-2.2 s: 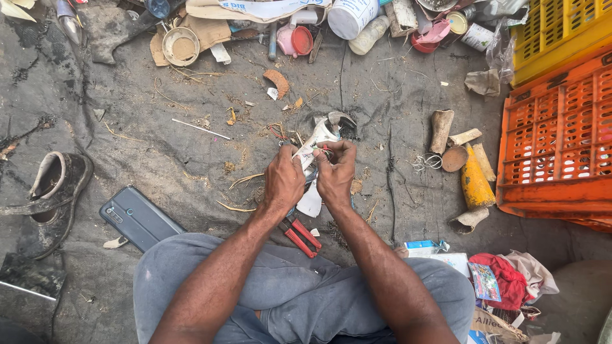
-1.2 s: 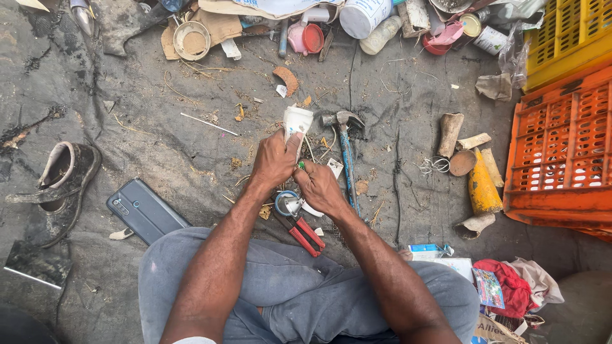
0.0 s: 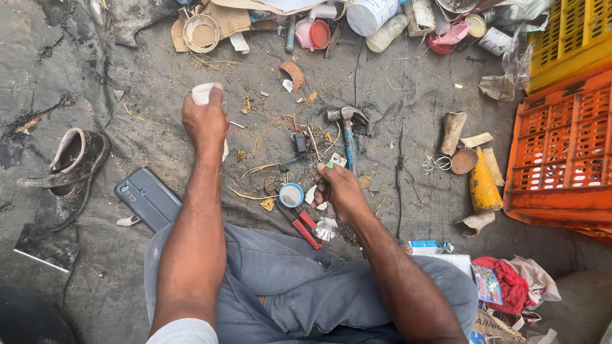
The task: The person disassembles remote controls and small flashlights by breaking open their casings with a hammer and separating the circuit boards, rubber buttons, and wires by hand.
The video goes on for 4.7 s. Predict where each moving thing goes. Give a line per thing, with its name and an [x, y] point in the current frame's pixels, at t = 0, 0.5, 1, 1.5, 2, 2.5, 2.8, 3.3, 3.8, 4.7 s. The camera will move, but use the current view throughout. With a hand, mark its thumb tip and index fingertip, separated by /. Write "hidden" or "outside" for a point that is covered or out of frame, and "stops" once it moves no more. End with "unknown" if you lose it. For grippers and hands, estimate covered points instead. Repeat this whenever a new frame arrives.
white flashlight casing half, hollow: [206, 99] [234, 127] stops
blue-handled claw hammer: [350, 148] [350, 148] [350, 148] [350, 148] [350, 148] [350, 148] [345, 154] [340, 138] [292, 157] [342, 150]
silver flashlight reflector: [326, 228] [332, 181] [344, 184] [343, 183] [304, 147] [256, 124] [263, 131] [274, 140] [277, 139] [279, 154]
small white square LED board: hidden hidden hidden hidden [302, 140] hidden hidden hidden hidden [291, 133]
small green circuit board with wires: [330, 165] [366, 143] [381, 140] [389, 139] hidden hidden hidden [338, 117] hidden hidden
left hand: [217, 86]/[207, 92] [343, 200]/[340, 175] [345, 181]/[356, 187] [346, 196]/[349, 191] [301, 156]/[307, 120] [262, 134]/[254, 112] [279, 157]/[282, 147] [277, 153]/[264, 136] [282, 153]/[266, 139] [276, 167]/[272, 141]
right hand: [322, 163]/[319, 176] [373, 134]/[362, 141] [392, 121]/[376, 135] [398, 132]/[385, 141] [365, 153]/[368, 146] [348, 177]/[364, 169] [352, 164]/[365, 152] [358, 155]/[380, 130] [320, 188]/[327, 164] [340, 164]/[344, 166]

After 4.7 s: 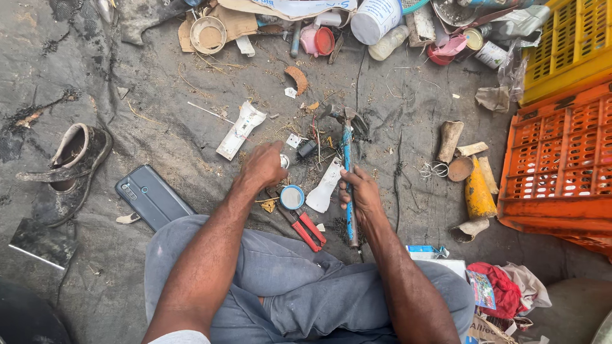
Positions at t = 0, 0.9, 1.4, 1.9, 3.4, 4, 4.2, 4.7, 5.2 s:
white flashlight casing half, hollow: [240, 130] [240, 130] [240, 130] [240, 130] [240, 130] [240, 130] [240, 130] [240, 130] [255, 122]
white flashlight casing half, paddle-shaped: [324, 186] [324, 186] [324, 186] [324, 186] [324, 186] [324, 186] [324, 186] [324, 186] [351, 171]
blue-handled claw hammer: [347, 158] [352, 140] [380, 149] stops
silver flashlight reflector: [283, 161] [282, 162] [282, 162] [282, 162] [282, 162] [282, 162] [282, 162] [302, 144] [316, 153]
small black battery: [306, 149] [306, 149] [306, 149] [306, 149] [349, 176] [569, 169] hidden hidden hidden
small white square LED board: [294, 140] [294, 140] [294, 140] [294, 140] [345, 166] [551, 151] hidden hidden hidden
small switch with red wire: hidden [278, 153] [314, 162] hidden hidden [547, 190] hidden hidden hidden
left hand: [280, 174]/[277, 149] [275, 113]/[285, 111] [318, 145]/[329, 144] [325, 191]/[330, 189] [337, 154]/[333, 150] [316, 150]/[313, 148] [310, 145]/[304, 141] [299, 159]/[293, 137] [268, 141]/[249, 124]
right hand: [343, 172]/[347, 174] [342, 171]/[357, 152] [311, 171]/[314, 155] [326, 163]/[318, 161] [347, 154]/[346, 149] [549, 157]/[575, 153] unknown

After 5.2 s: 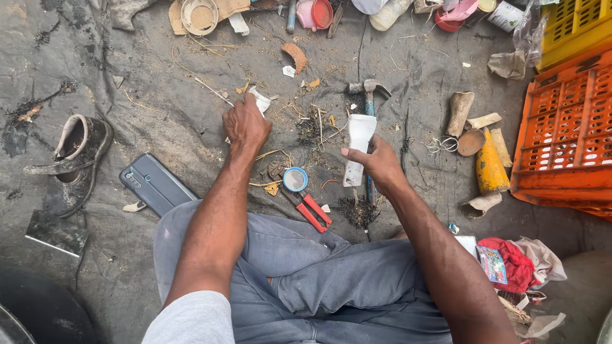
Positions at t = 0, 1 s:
white flashlight casing half, hollow: [257, 101] [337, 159]
silver flashlight reflector: [317, 132] [348, 152]
left hand: [271, 121]/[251, 103] [343, 133]/[349, 139]
right hand: [342, 152]/[355, 140] [351, 140]/[343, 134]

